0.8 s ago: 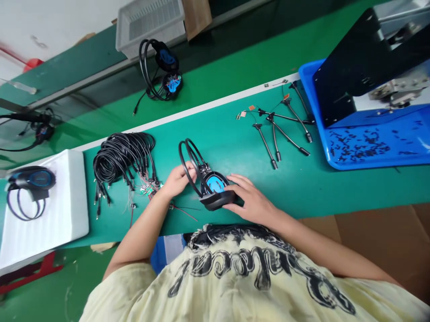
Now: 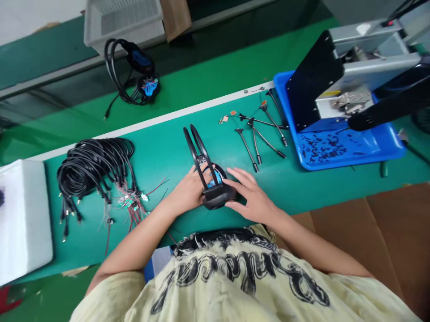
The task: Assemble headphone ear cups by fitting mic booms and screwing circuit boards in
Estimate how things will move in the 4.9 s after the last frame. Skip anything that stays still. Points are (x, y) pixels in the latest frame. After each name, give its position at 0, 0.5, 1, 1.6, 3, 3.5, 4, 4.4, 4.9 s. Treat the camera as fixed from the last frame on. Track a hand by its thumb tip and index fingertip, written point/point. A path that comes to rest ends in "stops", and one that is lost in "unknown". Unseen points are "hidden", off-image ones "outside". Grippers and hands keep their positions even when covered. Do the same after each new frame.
black headset with blue ear cup interior: (211, 179) (209, 177) (209, 174) (208, 171) (208, 172) (209, 174) (206, 174) stops
flexible mic boom: (268, 143) (253, 122) (233, 114) (202, 135) (209, 140) stops
black electric screwdriver: (393, 106) (393, 106) (393, 106) (393, 106) (393, 106) (393, 106) (393, 106) (406, 86) (422, 61)
left hand: (210, 193)/(218, 178) (209, 190)/(217, 178) (214, 168)/(210, 158) (217, 154)/(220, 158) (222, 172)/(217, 169) (218, 180)/(220, 178) (223, 183)/(225, 183) stops
right hand: (227, 206)/(222, 182) (254, 127)/(256, 123) (225, 142)/(222, 144) (225, 168)/(223, 164) (228, 166)/(224, 169) (229, 193)/(226, 176) (231, 199)/(226, 187) (234, 202)/(230, 193) (232, 201)/(228, 192)

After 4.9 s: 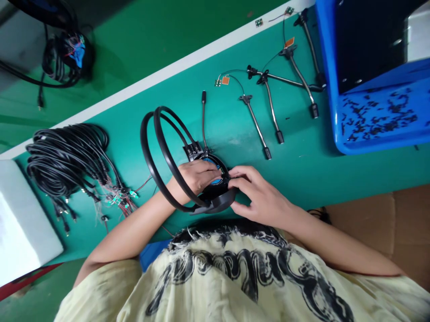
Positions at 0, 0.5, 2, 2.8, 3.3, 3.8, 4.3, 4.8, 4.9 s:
flexible mic boom: (204, 121) (204, 116) (206, 120) (203, 121) (202, 124) (201, 122) (244, 112) (291, 207) (300, 212)
black electric screwdriver: hidden hidden hidden (343, 109) (269, 132) (346, 68) hidden hidden hidden
left hand: (219, 178)/(223, 175) (216, 177)/(220, 174) (221, 178)/(223, 175) (218, 179)/(220, 174) (218, 177)/(216, 173) (215, 180)/(220, 173) (207, 190)/(209, 182) (207, 203)/(217, 181) (208, 203)/(217, 182)

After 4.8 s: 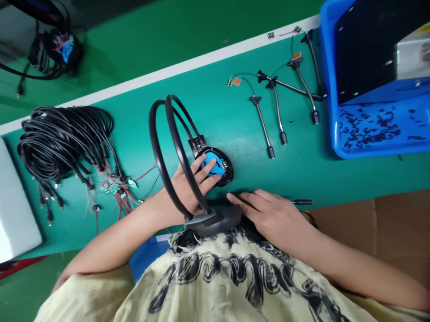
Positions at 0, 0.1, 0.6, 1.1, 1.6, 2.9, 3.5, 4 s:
black headset with blue ear cup interior: (200, 172) (200, 171) (201, 168) (200, 168) (195, 167) (189, 169) stops
flexible mic boom: (293, 202) (300, 207) (285, 196) (278, 194) (243, 194) hidden (242, 193) (244, 191)
left hand: (207, 199)/(219, 176) (208, 199)/(219, 177) (208, 195)/(222, 176) (209, 195)/(219, 173) (209, 201)/(222, 184) (213, 205)/(216, 182) (213, 204)/(215, 183) (210, 202)/(222, 186)
right hand: (253, 209)/(231, 194) (257, 208)/(234, 194) (252, 200)/(233, 188) (245, 198)/(229, 183) (240, 200)/(230, 182) (242, 202)/(232, 182) (238, 202)/(229, 184) (244, 195)/(230, 181)

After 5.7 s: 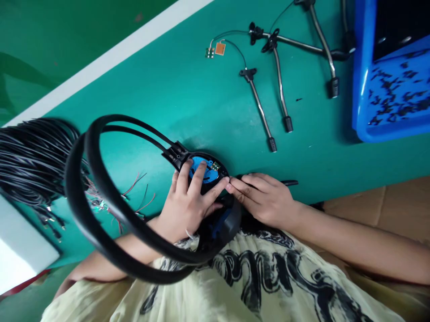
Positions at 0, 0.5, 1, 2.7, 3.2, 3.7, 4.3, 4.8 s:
black headset with blue ear cup interior: (178, 191) (166, 195) (180, 190) hidden (207, 145) (217, 146) (227, 163) (227, 163)
flexible mic boom: (272, 182) (268, 184) (273, 172) hidden (187, 77) (180, 78) (181, 70) (181, 70)
coiled black cable with circuit board: hidden hidden hidden hidden outside outside (124, 159) (120, 161)
left hand: (216, 201)/(228, 180) (205, 208)/(218, 192) (199, 200)/(211, 185) (2, 207)/outside outside outside (156, 203)/(151, 197) (194, 209)/(183, 199)
right hand: (238, 195)/(228, 188) (235, 193)/(226, 188) (232, 194)/(219, 184) unknown

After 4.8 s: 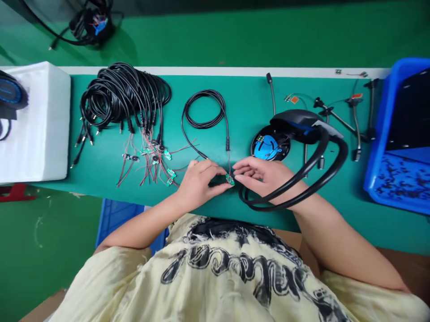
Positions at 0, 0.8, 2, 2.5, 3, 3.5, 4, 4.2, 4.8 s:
black headset with blue ear cup interior: (292, 154) (292, 154) (292, 154) (292, 154) (292, 154) (292, 154) (292, 154) (288, 152) (279, 155)
flexible mic boom: (273, 95) (273, 95) (273, 95) (273, 95) (273, 95) (273, 95) (273, 95) (271, 93) (235, 101)
coiled black cable with circuit board: (206, 121) (209, 113) (209, 115) (209, 113) (210, 112) (209, 113) (210, 112) (213, 111) (220, 107)
left hand: (230, 186)/(224, 174) (235, 163)/(244, 159) (231, 168)/(236, 156) (250, 160)/(254, 148) (249, 154)/(244, 156) (249, 155)/(245, 157) (252, 166)/(252, 153) (253, 164)/(256, 151) (269, 149)/(270, 144)
right hand: (238, 177)/(235, 171) (254, 161)/(250, 153) (249, 162)/(245, 161) (254, 161)/(248, 152) (255, 158)/(250, 151) (255, 158)/(250, 151) (253, 158)/(253, 150) (266, 169)/(266, 158) (285, 159)/(274, 153)

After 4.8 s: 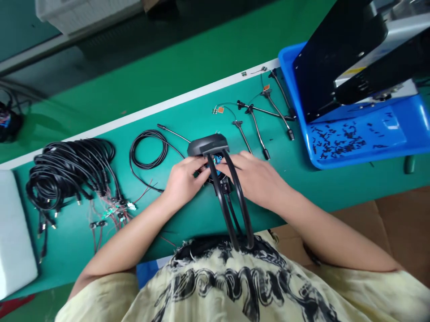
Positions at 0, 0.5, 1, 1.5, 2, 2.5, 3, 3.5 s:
black headset with blue ear cup interior: (219, 174) (218, 176) (207, 182) (205, 186) (207, 187) (208, 188) (208, 188) (201, 190)
left hand: (213, 169)/(213, 162) (211, 169)/(213, 162) (220, 170)/(220, 161) (220, 175)/(221, 167) (220, 175)/(220, 168) (221, 174)/(218, 167) (222, 175)/(220, 168) (219, 174)/(218, 165)
right hand: (230, 172)/(221, 168) (229, 181)/(224, 179) (219, 188)/(225, 159) (219, 192)/(224, 161) (220, 192)/(224, 162) (220, 192)/(223, 162) (227, 190)/(229, 165) unknown

